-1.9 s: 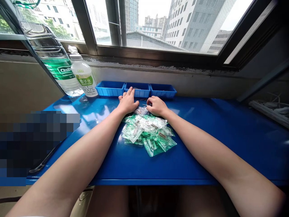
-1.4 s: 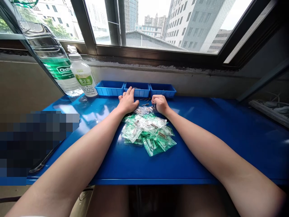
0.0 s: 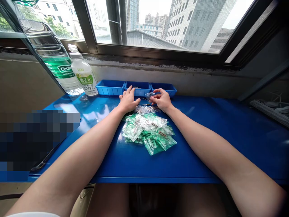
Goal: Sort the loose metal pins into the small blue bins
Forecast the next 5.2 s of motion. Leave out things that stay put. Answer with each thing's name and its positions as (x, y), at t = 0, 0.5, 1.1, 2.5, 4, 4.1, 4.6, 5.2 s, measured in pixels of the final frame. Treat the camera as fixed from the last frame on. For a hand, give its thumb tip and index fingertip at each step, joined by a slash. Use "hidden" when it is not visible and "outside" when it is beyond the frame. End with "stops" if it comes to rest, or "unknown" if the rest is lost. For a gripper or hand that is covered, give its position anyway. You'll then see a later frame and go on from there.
small clear bag of metal pins: (150, 96) (149, 96) (130, 75) hidden hidden hidden hidden hidden
left hand: (139, 99)/(136, 87) (145, 103)/(147, 99) (136, 94)/(133, 79) (136, 98)/(134, 87) stops
right hand: (148, 98)/(154, 92) (148, 100)/(151, 92) (149, 95)/(152, 91) (146, 98)/(150, 105) (151, 97)/(151, 95) (151, 98)/(151, 95) (149, 101)/(149, 101) (151, 97)/(150, 95)

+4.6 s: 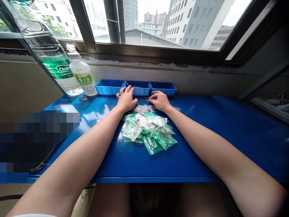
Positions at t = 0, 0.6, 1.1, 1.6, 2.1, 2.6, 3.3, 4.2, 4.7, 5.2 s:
small clear bag of metal pins: hidden (148, 96) (147, 99) (135, 77) hidden hidden hidden hidden hidden hidden
small clear bag of metal pins: hidden hidden hidden hidden hidden hidden hidden (154, 95) (152, 96) (147, 98)
right hand: (149, 100)/(149, 100) (151, 96)/(150, 94) (148, 99)/(146, 98) (147, 95)/(149, 92) (145, 98)/(146, 96) (142, 109)/(141, 105) (145, 103)/(146, 104) (152, 93)/(157, 90) (150, 96)/(154, 94) (147, 101)/(151, 96)

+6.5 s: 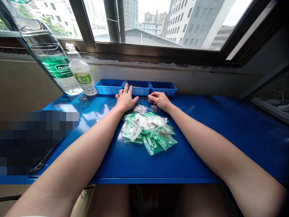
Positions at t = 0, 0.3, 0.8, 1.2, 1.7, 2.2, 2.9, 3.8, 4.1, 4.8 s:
small clear bag of metal pins: hidden hidden (140, 107) (141, 105) (151, 99) (149, 96) (145, 99) (132, 80) hidden hidden
left hand: (138, 97)/(132, 85) (138, 97)/(132, 85) (137, 97)/(132, 86) (137, 98)/(133, 86) (139, 97)/(136, 87) (139, 97)/(136, 89) (144, 101)/(145, 98) (134, 91)/(135, 83) (136, 97)/(132, 84) (137, 99)/(135, 87)
right hand: (146, 96)/(148, 98) (145, 99)/(145, 100) (140, 111)/(140, 105) (143, 107)/(145, 106) (150, 96)/(154, 95) (147, 98)/(151, 95) (145, 102)/(148, 99) (145, 101)/(146, 98) (146, 102)/(145, 100) (146, 103)/(148, 102)

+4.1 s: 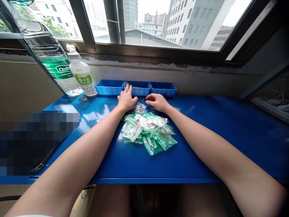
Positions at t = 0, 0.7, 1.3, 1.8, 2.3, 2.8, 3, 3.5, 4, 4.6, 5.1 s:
small clear bag of metal pins: hidden hidden hidden hidden hidden (148, 97) (147, 98) (144, 97) (134, 92) (126, 83) hidden
right hand: (146, 102)/(145, 100) (146, 103)/(148, 103) (148, 99)/(153, 101) (149, 92)/(154, 101) (157, 102)/(154, 101) (151, 97)/(153, 97) (147, 98)/(149, 99) (147, 97)/(150, 97) (148, 99)/(149, 99) (147, 100)/(147, 102) (146, 101)/(146, 103)

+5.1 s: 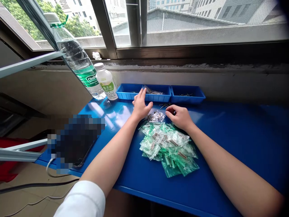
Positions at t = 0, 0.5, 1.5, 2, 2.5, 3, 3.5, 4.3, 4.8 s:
left hand: (151, 103)/(147, 88) (148, 105)/(151, 104) (96, 135)/(88, 121) (82, 164)/(66, 149) (82, 163)/(76, 146) (82, 158)/(77, 149) (88, 153)/(83, 140) (91, 148)/(82, 127) (87, 149)/(78, 130)
right hand: (166, 112)/(165, 112) (162, 114)/(160, 109) (161, 116)/(160, 113) stops

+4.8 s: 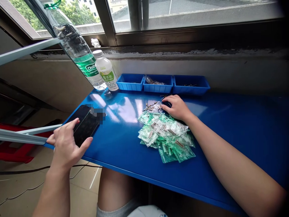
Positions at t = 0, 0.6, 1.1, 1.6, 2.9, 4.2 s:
small clear bag of metal pins: hidden hidden (155, 106) (161, 107) (160, 103) (149, 79)
left hand: (89, 135)/(79, 117) (164, 104)/(158, 104) (156, 103)/(154, 103) (162, 108)/(161, 109) (155, 102)/(158, 100) (157, 95)/(151, 79)
right hand: (161, 105)/(161, 103) (159, 109)/(159, 103) (160, 109)/(162, 103) (161, 107)/(163, 103) (162, 102)/(165, 107) (163, 99)/(165, 103)

